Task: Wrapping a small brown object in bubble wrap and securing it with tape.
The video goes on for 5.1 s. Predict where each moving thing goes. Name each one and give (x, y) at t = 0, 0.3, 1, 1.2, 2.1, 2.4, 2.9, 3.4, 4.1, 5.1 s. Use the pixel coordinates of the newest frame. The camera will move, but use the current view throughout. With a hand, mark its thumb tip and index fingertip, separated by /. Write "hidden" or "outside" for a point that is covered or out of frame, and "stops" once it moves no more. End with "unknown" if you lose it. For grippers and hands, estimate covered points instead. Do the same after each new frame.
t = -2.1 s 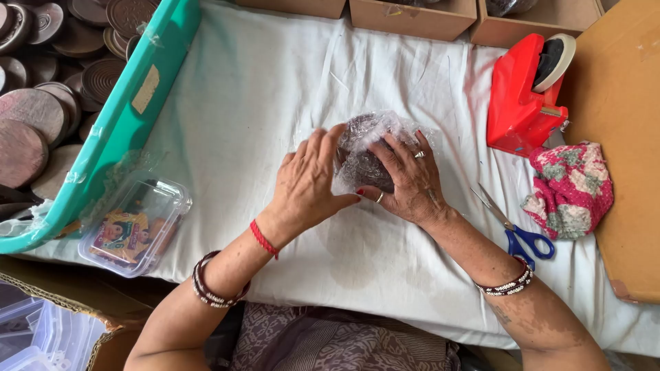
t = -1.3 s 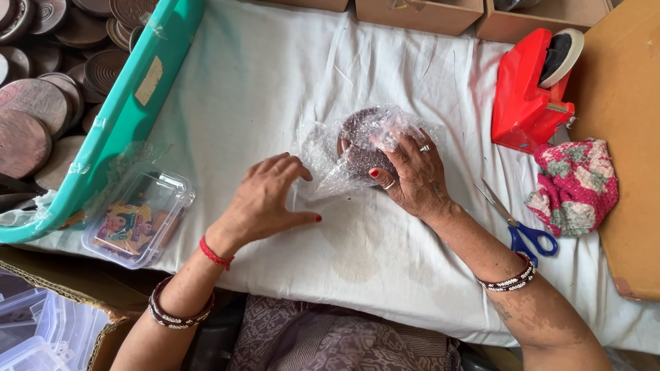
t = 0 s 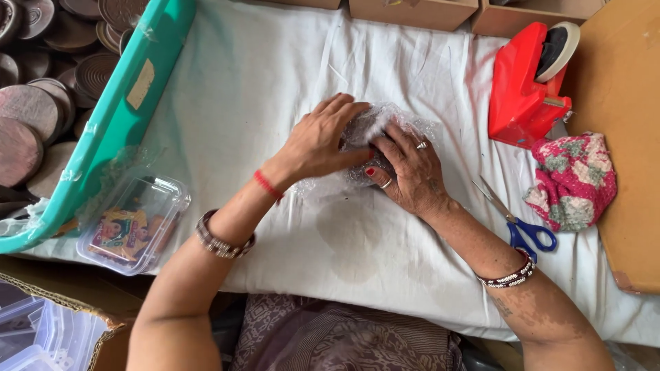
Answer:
round brown wooden object in bubble wrap: (371, 147) (374, 148) (371, 150) (373, 150) (377, 147) (379, 145) (382, 150) (382, 138) stops
left hand: (368, 156)/(364, 105) (369, 147)/(376, 105) (373, 122)/(370, 121) (367, 112)/(371, 110) (370, 135)/(376, 128) (379, 190)/(383, 130) (367, 197)/(391, 131) (368, 179)/(383, 141) (370, 176)/(384, 144) (371, 175)/(382, 136)
right hand: (367, 173)/(376, 135) (371, 174)/(386, 129) (362, 186)/(364, 156) (362, 183)/(363, 148) (359, 189)/(370, 141) (362, 189)/(395, 138) (416, 167)/(434, 134) (373, 191)/(387, 147) (388, 165)/(391, 166) (387, 165)/(389, 165)

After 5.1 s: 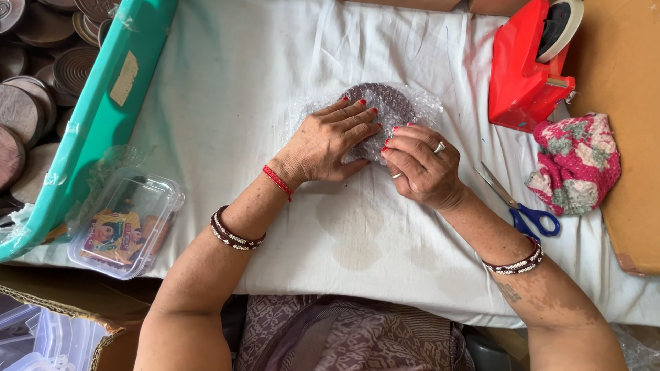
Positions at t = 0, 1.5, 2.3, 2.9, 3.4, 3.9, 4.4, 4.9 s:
round brown wooden object in bubble wrap: (377, 123) (377, 123) (378, 141) (382, 136) (393, 125) (394, 132) stops
left hand: (367, 164)/(378, 123) (363, 168)/(378, 124) (378, 166)/(387, 105) (379, 162)/(395, 119) (381, 155)/(389, 108) (379, 159)/(393, 119) (380, 161)/(393, 122) (381, 163)/(395, 126)
right hand: (383, 153)/(386, 152) (379, 157)/(384, 143) (373, 160)/(394, 125) (390, 147)/(406, 113) (395, 158)/(422, 116) (448, 114)/(448, 104) (571, 85)/(573, 79) (561, 74)/(559, 76)

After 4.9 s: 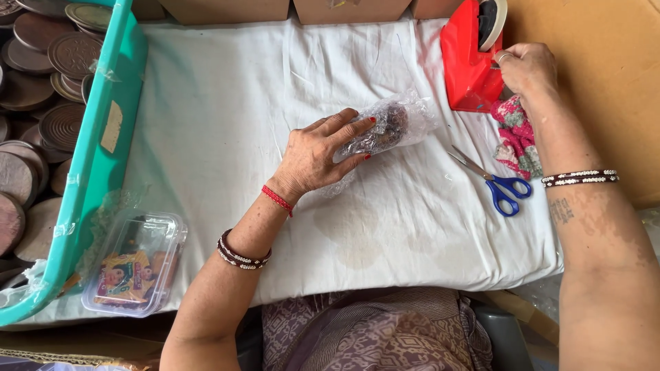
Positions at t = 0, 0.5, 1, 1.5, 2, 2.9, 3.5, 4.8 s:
strip of clear tape: hidden hidden hidden hidden (505, 49) (498, 75) (500, 81) (385, 131)
right hand: (499, 55)/(498, 57) (498, 56)/(498, 59) (500, 55)/(499, 54) (502, 52)/(503, 51) (510, 52)/(510, 54) (496, 82)/(495, 86) (498, 82)/(497, 88) (386, 137)/(387, 145)

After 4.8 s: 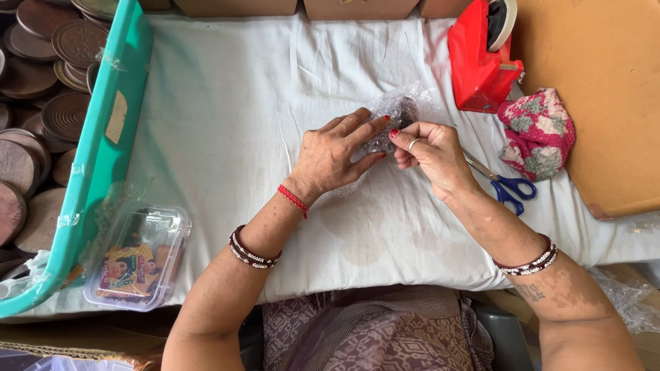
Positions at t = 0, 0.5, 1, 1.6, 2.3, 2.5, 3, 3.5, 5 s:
round brown wooden object in bubble wrap: (384, 127) (384, 127) (384, 124) (382, 131) (403, 122) (399, 141) (378, 139) (377, 133) (403, 124)
left hand: (382, 157)/(386, 119) (381, 157)/(387, 119) (382, 152)/(381, 114) (390, 160)/(381, 112) (371, 142)/(352, 82) (401, 164)/(383, 99) (374, 126)/(380, 117) (353, 112)/(363, 108) (385, 154)/(340, 69)
right hand: (396, 134)/(396, 142) (392, 136)/(399, 153) (407, 136)/(415, 137) (395, 146)/(390, 105) (405, 125)/(439, 87) (393, 144)/(417, 101) (377, 157)/(399, 112) (376, 160)/(400, 111) (403, 135)/(433, 98)

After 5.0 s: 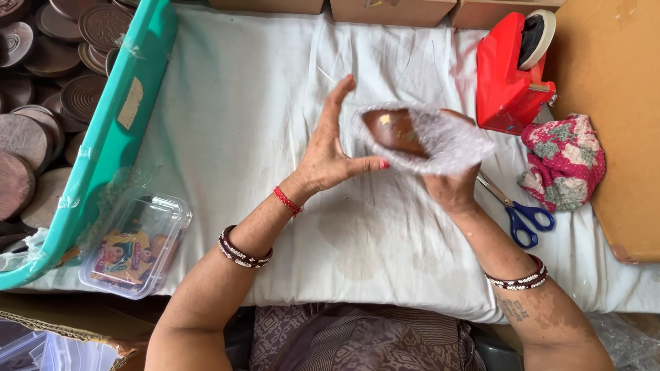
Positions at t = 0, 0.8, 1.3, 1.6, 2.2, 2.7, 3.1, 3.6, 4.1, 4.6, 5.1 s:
round brown wooden object in bubble wrap: (409, 139) (392, 151) (394, 157) (395, 164) (389, 161) (385, 161) (384, 154) (387, 142) (395, 124) (398, 132) (389, 136)
left hand: (385, 169)/(349, 78) (388, 161)/(387, 127) (394, 165)/(396, 136) (394, 160)/(398, 143) (377, 140)/(378, 133) (372, 136)/(374, 132) (377, 155)/(332, 110) (380, 160)/(356, 113) (394, 176)/(333, 88) (403, 199)/(344, 97) (393, 179)/(360, 102)
right hand: (408, 151)/(445, 116) (389, 177)/(408, 132) (415, 172)/(410, 132) (420, 180)/(404, 139) (411, 162)/(402, 145) (405, 163)/(401, 143) (388, 196)/(403, 166) (385, 191)/(408, 149) (415, 164)/(426, 123) (425, 143)/(416, 120) (402, 169)/(417, 118)

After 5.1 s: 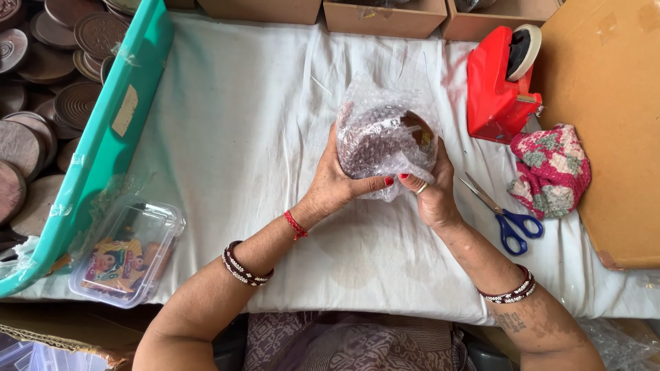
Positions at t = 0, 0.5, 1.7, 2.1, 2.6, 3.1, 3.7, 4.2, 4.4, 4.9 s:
round brown wooden object in bubble wrap: (386, 141) (374, 155) (383, 146) (383, 142) (385, 143) (385, 145) (382, 146) (417, 129) (419, 127) (409, 132)
left hand: (390, 184)/(358, 108) (346, 136)/(329, 87) (392, 182)/(397, 177) (384, 182)/(399, 166) (372, 164)/(385, 145) (383, 166)/(363, 129) (383, 165)/(359, 133) (386, 165)/(353, 124) (375, 156)/(369, 146) (380, 162)/(376, 150)
right hand: (399, 173)/(413, 124) (375, 190)/(395, 139) (391, 172)/(398, 137) (394, 171)/(400, 135) (398, 166)/(402, 135) (400, 168)/(402, 136) (390, 167)/(397, 131) (436, 137)/(428, 121) (438, 136)/(428, 119) (428, 140)/(414, 124)

